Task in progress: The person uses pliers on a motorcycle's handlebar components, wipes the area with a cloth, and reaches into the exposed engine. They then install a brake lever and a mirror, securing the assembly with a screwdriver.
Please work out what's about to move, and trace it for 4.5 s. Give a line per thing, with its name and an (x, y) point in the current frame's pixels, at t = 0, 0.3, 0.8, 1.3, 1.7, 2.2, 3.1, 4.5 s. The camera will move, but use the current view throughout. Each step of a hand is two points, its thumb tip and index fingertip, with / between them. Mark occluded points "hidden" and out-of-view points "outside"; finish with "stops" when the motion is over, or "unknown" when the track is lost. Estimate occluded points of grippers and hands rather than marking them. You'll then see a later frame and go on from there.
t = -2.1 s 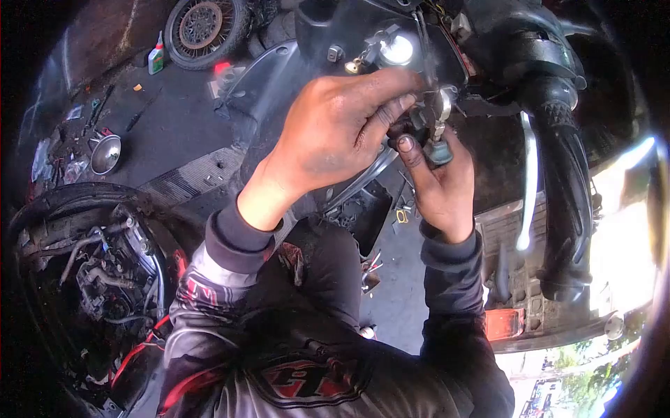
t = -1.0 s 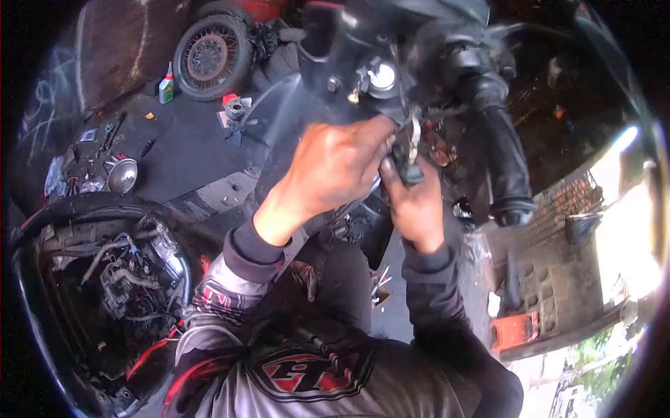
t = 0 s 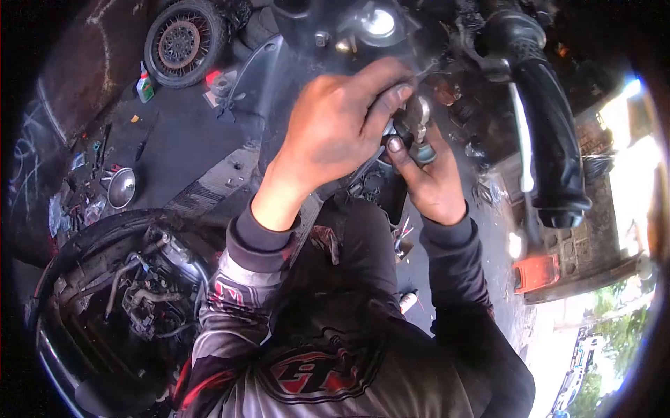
green-handled pliers: (419, 131) (409, 154) (457, 147) (403, 154) (400, 172) (431, 125) (421, 95) (417, 107)
thin steel cable: (421, 75) (421, 69) hidden hidden hidden (422, 54) (408, 61) (416, 71)
left hand: (400, 91)/(400, 78) (397, 67)/(400, 59) (435, 66)/(438, 59) (405, 73)/(405, 59) (427, 58)/(427, 52) (406, 64)/(399, 57) (401, 69)/(395, 64) (392, 84)/(396, 75)
right hand: (394, 141)/(396, 125) (394, 171)/(395, 169) (443, 177)/(446, 154) (399, 172)/(398, 161) (407, 175)/(402, 167) (417, 165)/(426, 138) (405, 129)/(424, 104) (388, 128)/(392, 112)

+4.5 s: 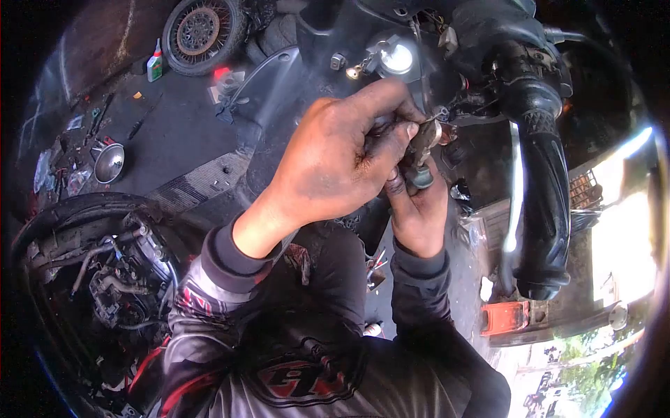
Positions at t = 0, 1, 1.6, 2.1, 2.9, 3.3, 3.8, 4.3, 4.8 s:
green-handled pliers: (421, 157) (414, 173) (371, 248) (360, 308) (419, 315) (419, 315) hidden hidden hidden
red-handled cutting pliers: hidden hidden hidden hidden (519, 223) (510, 225) (362, 258) (413, 197) (423, 170)
scooter handlebar with black grips: (526, 71) (526, 71) (474, 31) (485, 32) (472, 21) (472, 21) (467, 40) (514, 62) (514, 62)
left hand: (401, 129)/(406, 120) (425, 142)/(429, 133) (375, 133)/(368, 99) (385, 121)/(372, 95) (373, 128)/(361, 86) (367, 130)/(365, 94) (395, 133)/(389, 109) (425, 150)/(414, 130) (411, 135)/(406, 120)
right hand: (385, 168)/(392, 152) (365, 184)/(370, 166) (361, 255)/(371, 250) (358, 308)/(362, 311) (515, 231)/(527, 219) (502, 230)/(515, 221) (357, 268)/(362, 252) (429, 225)/(397, 199) (451, 195)/(408, 169)

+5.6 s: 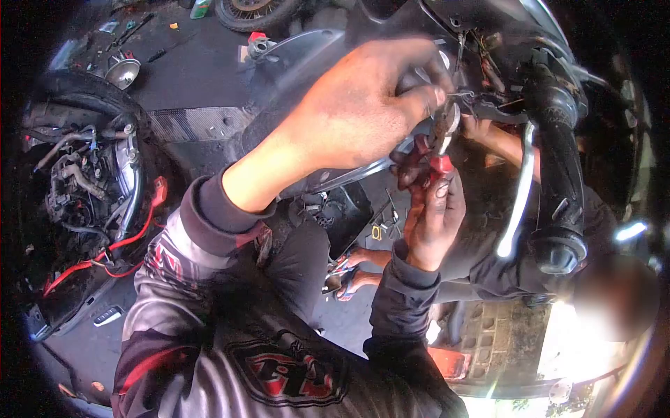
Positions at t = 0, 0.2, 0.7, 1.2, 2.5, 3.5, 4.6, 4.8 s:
green-handled pliers: (361, 327) (361, 327) (361, 327) (361, 327) (361, 327) (361, 327) (299, 303) (297, 302)
red-handled cutting pliers: (440, 148) (449, 144) (446, 134) (447, 131) (439, 141) (409, 64) (412, 120) (415, 107)
thin steel cable: (454, 94) (457, 93) (451, 92) (450, 93) (422, 107) hidden hidden hidden
left hand: (443, 98)/(437, 90) (437, 96)/(433, 87) (427, 91)/(432, 83) (422, 92)/(432, 85) (399, 130)/(379, 83) (407, 95)/(402, 67) (429, 132)/(416, 123) (422, 129)/(410, 122)
right hand: (448, 180)/(418, 163) (454, 177)/(431, 161) (450, 167)/(439, 128) (416, 148)/(408, 139) (474, 157)/(403, 146) (394, 285)/(391, 278) (282, 308)/(287, 301) (290, 296)/(294, 293)

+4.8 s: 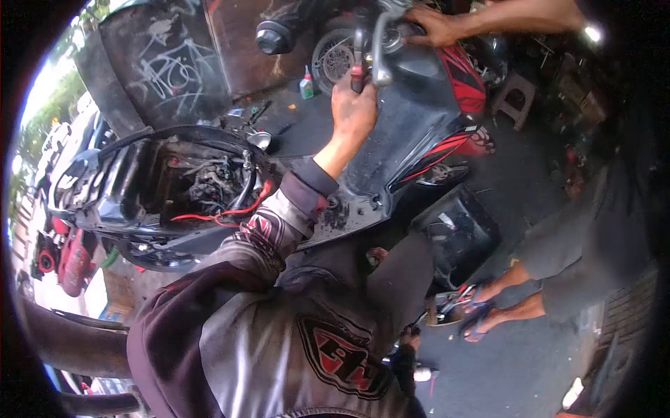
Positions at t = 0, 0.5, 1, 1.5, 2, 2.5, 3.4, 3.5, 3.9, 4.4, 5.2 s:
green-handled pliers: (411, 332) (454, 237) (218, 97) (219, 108) (232, 130) (278, 96) (350, 56) (344, 103) (436, 266) hidden hidden
red-handled cutting pliers: (357, 69) (372, 72) (360, 68) (362, 61) (372, 65) (376, 67) (371, 60) (366, 68) (367, 69) (365, 64) (390, 66)
thin steel cable: hidden (312, 53) (312, 53) (312, 53) (312, 53) (312, 53) (312, 53) (312, 53) (312, 53) (312, 53) (334, 32)
left hand: (375, 78)/(372, 81) (377, 75)/(372, 74) (362, 79)/(359, 81) (358, 71)/(357, 62) (371, 70)/(366, 68) (377, 71)/(374, 62) (377, 69)/(373, 61) (369, 64)/(366, 55) (370, 80)/(366, 68) (357, 75)/(369, 68) (346, 43)/(352, 39)
right hand: (406, 326)/(412, 324) (442, 241)/(461, 230) (320, 92)/(328, 71) (309, 93)/(318, 89) (334, 98)/(342, 89) (363, 97)/(374, 86) (398, 106)/(401, 96) (391, 76)/(397, 65) (437, 264)/(455, 261) (408, 154)/(423, 144) (373, 80)/(382, 84)

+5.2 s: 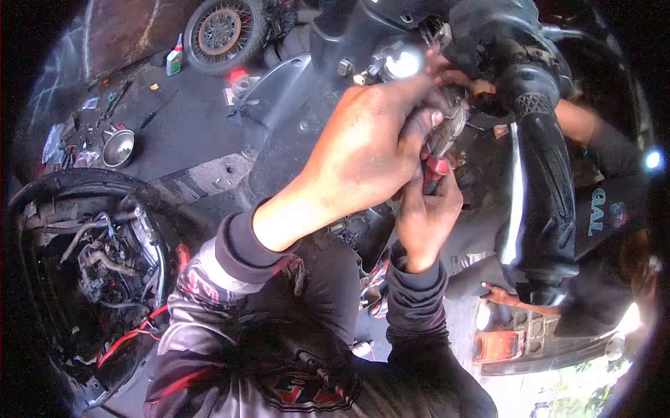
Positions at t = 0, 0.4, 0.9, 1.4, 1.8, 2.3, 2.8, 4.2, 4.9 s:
red-handled cutting pliers: (442, 152) (436, 159) (438, 154) (443, 147) (437, 165) (429, 175) (441, 168) (434, 177) (442, 166)
thin steel cable: (446, 109) (443, 110) (440, 111) (430, 112) (437, 121) (448, 129) (458, 137) (443, 128) (457, 94)
left hand: (429, 116)/(434, 109) (431, 107)/(429, 106) (422, 111)/(432, 122) (416, 109)/(430, 127) (424, 130)/(424, 137) (428, 169)/(418, 157) (436, 140)/(430, 132) (428, 141)/(430, 132) (436, 100)/(439, 93)
right hand: (410, 159)/(416, 163) (409, 166)/(414, 167) (415, 162)/(429, 152) (415, 162)/(435, 142) (399, 165)/(405, 162) (391, 174)/(393, 167) (418, 180)/(431, 179) (402, 174)/(407, 178) (411, 176)/(418, 180)

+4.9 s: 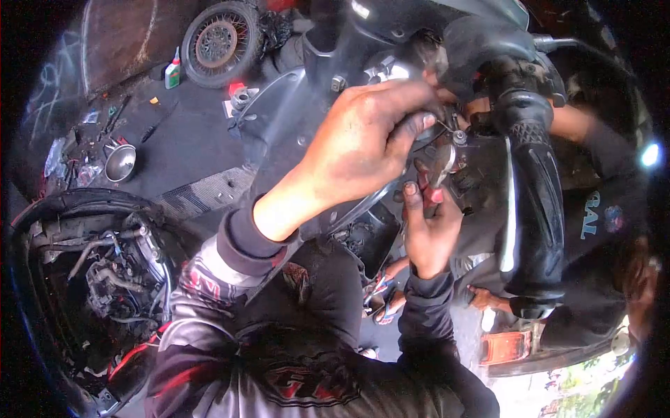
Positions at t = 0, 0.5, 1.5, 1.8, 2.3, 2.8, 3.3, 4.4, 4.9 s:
red-handled cutting pliers: (437, 180) (433, 188) (439, 176) (437, 175) (427, 174) (421, 185) (438, 178) (362, 273) (395, 309)
thin steel cable: (442, 123) (435, 138) (429, 139) (426, 137) (415, 145) (418, 155) (420, 164) hidden hidden
left hand: (426, 121)/(430, 113) (428, 133)/(434, 132) (420, 143)/(425, 134) (419, 139)/(424, 133) (408, 140)/(405, 125) (419, 145)/(409, 129) (412, 181)/(403, 171) (350, 224)/(351, 219) (334, 279)/(335, 274)
right hand: (406, 191)/(414, 194) (406, 197)/(412, 194) (415, 194)/(424, 194) (412, 191)/(419, 195) (390, 189)/(393, 193) (402, 194)/(403, 195) (411, 196)/(414, 200) (351, 282)/(353, 287) (389, 312)/(386, 308)

